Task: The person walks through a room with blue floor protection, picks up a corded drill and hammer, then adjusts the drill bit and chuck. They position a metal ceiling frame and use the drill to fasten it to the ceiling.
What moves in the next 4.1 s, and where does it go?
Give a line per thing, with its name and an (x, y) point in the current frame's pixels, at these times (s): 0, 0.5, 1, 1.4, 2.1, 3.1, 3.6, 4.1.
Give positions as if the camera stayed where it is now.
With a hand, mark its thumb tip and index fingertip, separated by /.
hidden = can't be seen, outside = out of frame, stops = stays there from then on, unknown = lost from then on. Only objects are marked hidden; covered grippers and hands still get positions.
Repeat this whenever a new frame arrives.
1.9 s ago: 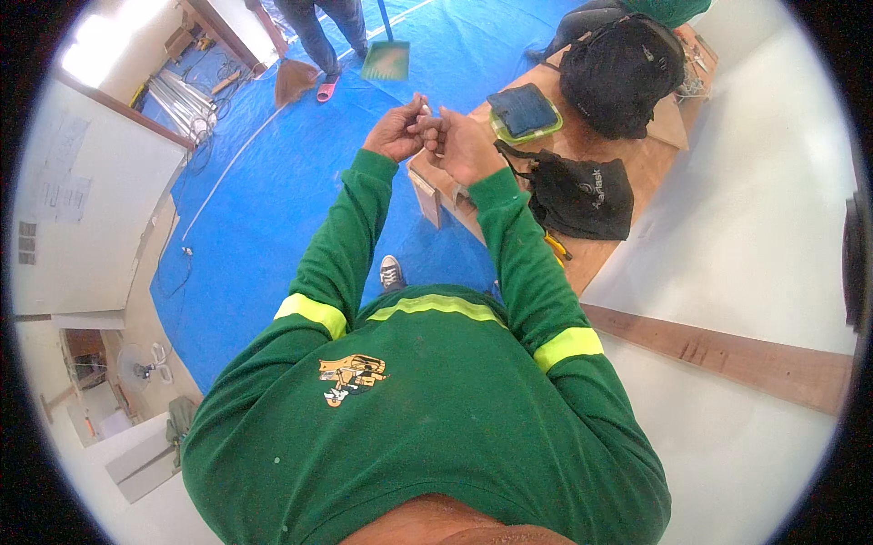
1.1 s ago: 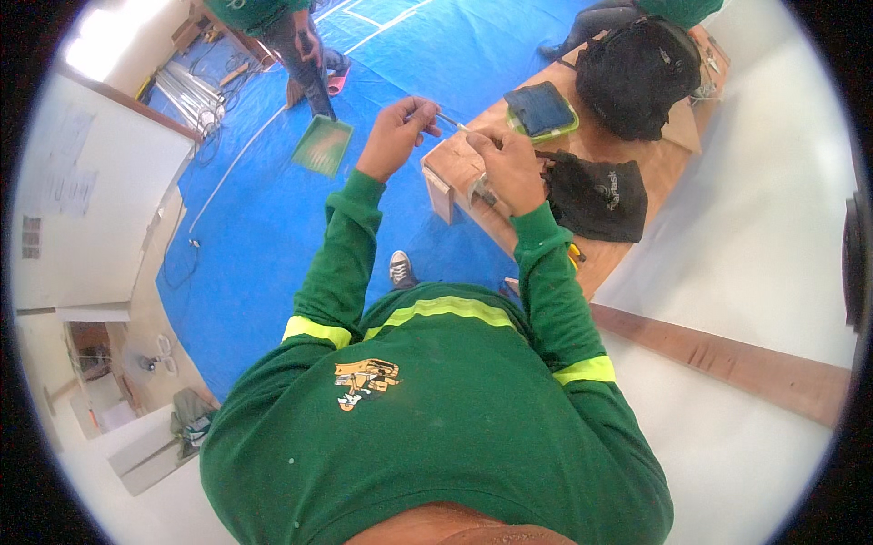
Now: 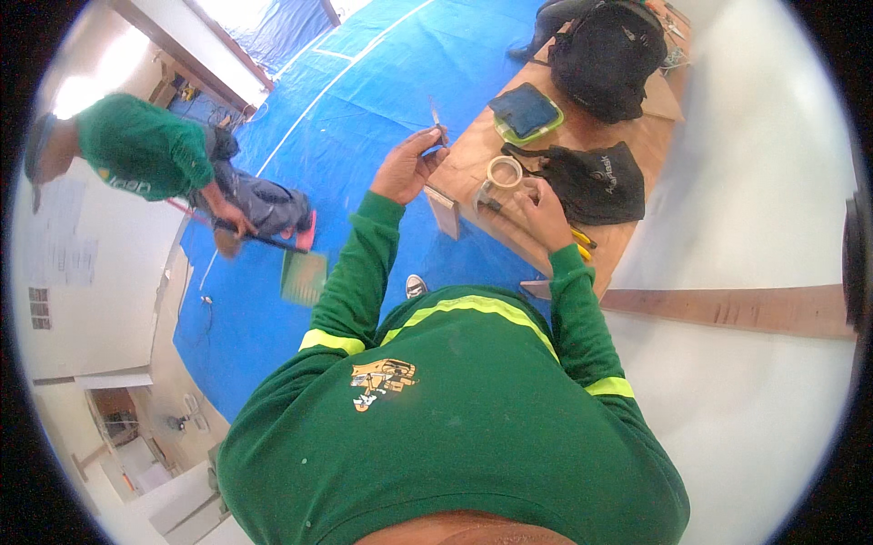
metal drill bit: (439, 127) (473, 175) (454, 260) (415, 307) (298, 319) (261, 177) (253, 128) (228, 106)
wooden-handled claw hammer: (507, 215) (507, 215) (507, 215) (497, 224) (373, 220) (212, 98) (262, 98) hidden
left hand: (430, 133)/(442, 132) (473, 171)/(485, 169) (434, 250)/(440, 249) (398, 297)/(404, 296) (280, 312)/(286, 308) (260, 173)/(264, 170) (255, 122)/(257, 120) (227, 103)/(229, 101)
right hand: (517, 195)/(523, 182) (480, 182)/(476, 194) (475, 266)/(478, 271) (532, 241)/(536, 212) (420, 224)/(420, 208) (290, 150)/(301, 153) (319, 133)/(333, 138) (350, 122)/(363, 129)

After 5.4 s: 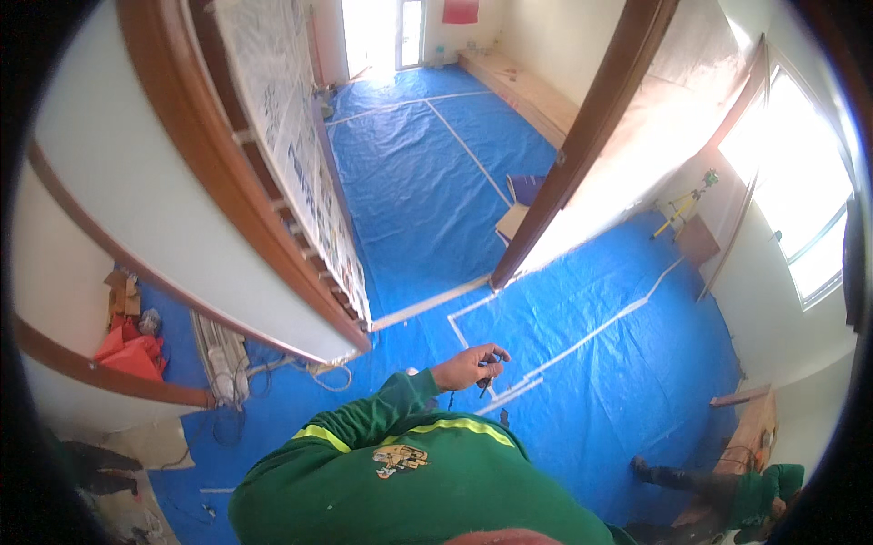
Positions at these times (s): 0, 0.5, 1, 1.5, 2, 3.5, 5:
metal drill bit: (487, 377) (459, 320) (433, 265) (472, 225) (461, 247) (432, 279) outside
wooden-handled claw hammer: hidden hidden (545, 374) hidden hidden hidden (241, 422)
left hand: (502, 369)/(508, 362) (457, 322)/(464, 322) (434, 269)/(438, 266) (471, 229)/(474, 231) (456, 243)/(462, 243) (414, 270)/(421, 273) outside
right hand: (500, 446)/(508, 454) (500, 421)/(508, 426) (514, 367)/(518, 366) (504, 401)/(506, 413) (511, 399)/(515, 410) (532, 374)/(539, 379) (250, 431)/(250, 416)

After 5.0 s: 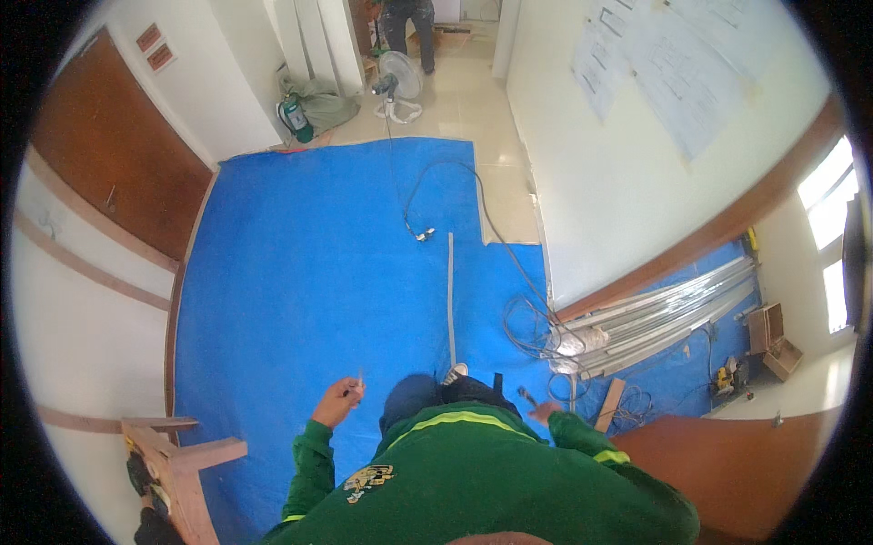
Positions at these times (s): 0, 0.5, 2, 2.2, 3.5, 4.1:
metal drill bit: (359, 384) (418, 204) (465, 18) (464, 10) outside outside
wooden-handled claw hammer: (533, 403) (527, 255) (494, 19) (490, 13) outside outside
left hand: (361, 390)/(363, 390) (421, 199)/(423, 204) (467, 18)/(468, 21) (464, 9)/(466, 12) outside outside
right hand: (523, 414)/(537, 417) (524, 275)/(525, 268) (489, 25)/(493, 30) (487, 18)/(488, 23) outside outside

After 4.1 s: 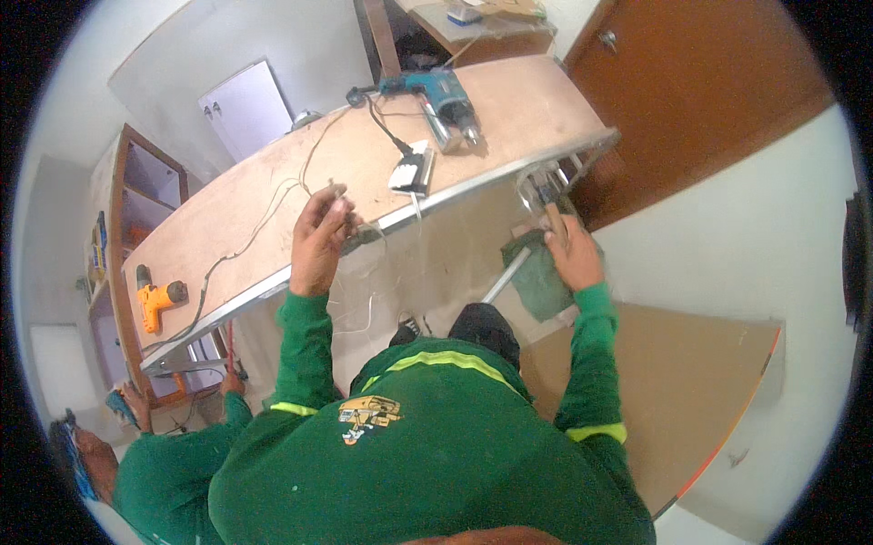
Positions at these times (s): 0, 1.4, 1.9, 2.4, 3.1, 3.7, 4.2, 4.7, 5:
metal drill bit: (337, 195) (382, 193) hidden hidden (372, 18) (370, 3) outside (370, 1) (355, 8)
wooden-handled claw hammer: (554, 218) (522, 105) stops
teal corded drill: (439, 98) (440, 70) (415, 96) (401, 81) outside outside (451, 28) (445, 32) (449, 18)
left hand: (341, 204)/(345, 189) (375, 191)/(371, 186) (336, 101)/(347, 106) (304, 83)/(326, 72) outside outside outside outside (326, 6)/outside
right hand: (549, 235)/(559, 217) (469, 79)/(428, 65) (462, 101)/(412, 74) (438, 103)/(413, 55) (469, 26)/(447, 28) (493, 25)/(463, 30) (484, 45)/(460, 53) (482, 49)/(456, 59) (479, 50)/(454, 56)

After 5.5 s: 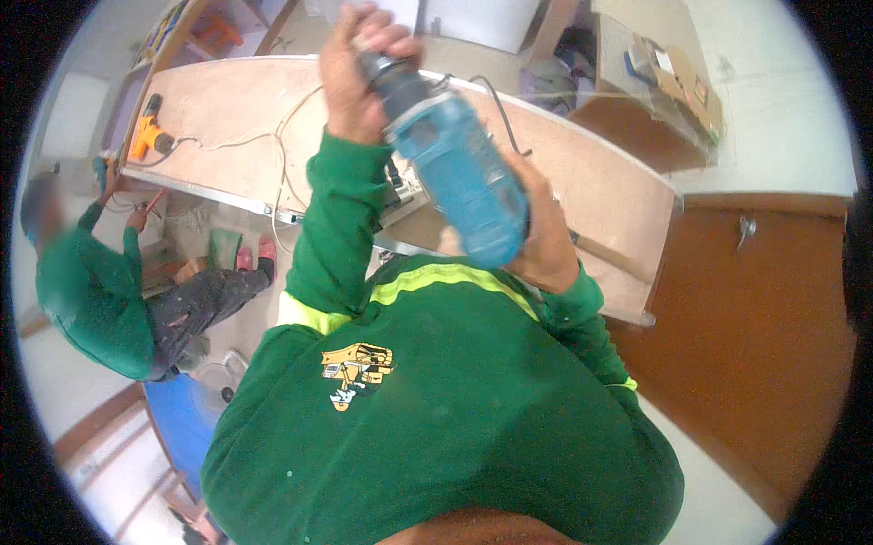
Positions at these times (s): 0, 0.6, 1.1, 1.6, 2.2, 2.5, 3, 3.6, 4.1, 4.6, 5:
metal drill bit: (369, 23) (325, 82) (319, 101) (364, 110) (368, 94) (365, 92) (373, 86) (430, 75) (448, 71) (434, 74) (420, 80)
teal corded drill: (450, 163) (410, 231) (413, 235) (422, 247) (416, 249) (418, 246) (421, 242) (426, 242) (428, 238) (425, 240) (420, 243)
black T-handle chuck key: (503, 168) (503, 168) (500, 172) hidden hidden hidden (471, 145) (447, 131) (460, 173) (450, 148) (468, 160)
left hand: (346, 9)/(357, 21) (314, 81)/(324, 100) (303, 101)/(331, 101) (335, 81)/(377, 86) (344, 87)/(401, 73) (341, 87)/(400, 53) (351, 88)/(418, 66) (411, 75)/(478, 90) (428, 73)/(495, 98) (416, 78)/(475, 98) (399, 82)/(466, 98)
right hand: (477, 243)/(505, 155) (534, 198)/(523, 177) (521, 182)/(507, 160) (493, 186)/(493, 164) (511, 181)/(506, 164) (498, 153)/(493, 136) (482, 156)/(486, 119) (473, 176)/(434, 153) (489, 188)/(467, 161) (456, 162)/(462, 153) (468, 178)/(477, 161)

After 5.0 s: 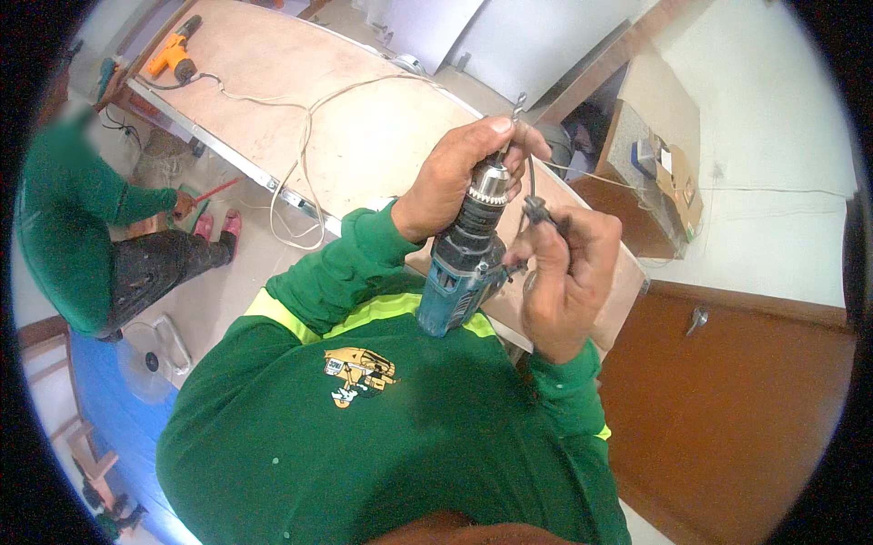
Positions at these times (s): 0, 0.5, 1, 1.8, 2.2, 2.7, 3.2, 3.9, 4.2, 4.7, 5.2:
metal drill bit: (513, 123) (517, 123) (510, 120) (498, 124) (491, 116) (489, 115) (482, 117) (485, 122) (488, 117) (477, 112) (477, 119)
black T-handle chuck key: (536, 208) (522, 199) (529, 196) (510, 195) (506, 182) (509, 175) (505, 187) (521, 191) (502, 189) (493, 179) (530, 184)
left hand: (499, 117)/(540, 153) (503, 117)/(542, 153) (498, 120)/(535, 152) (481, 115)/(530, 148) (474, 108)/(521, 140) (473, 107)/(524, 131) (465, 111)/(518, 133) (470, 121)/(517, 145) (471, 115)/(521, 144) (459, 110)/(506, 137) (457, 112)/(508, 143)
right hand: (531, 224)/(541, 212) (536, 211)/(525, 204) (535, 214)/(532, 192) (529, 221)/(514, 209) (521, 211)/(511, 208) (531, 207)/(515, 192) (527, 206)/(512, 196) (534, 193)/(525, 193) (531, 218)/(517, 200) (509, 212)/(507, 195) (537, 213)/(545, 192)

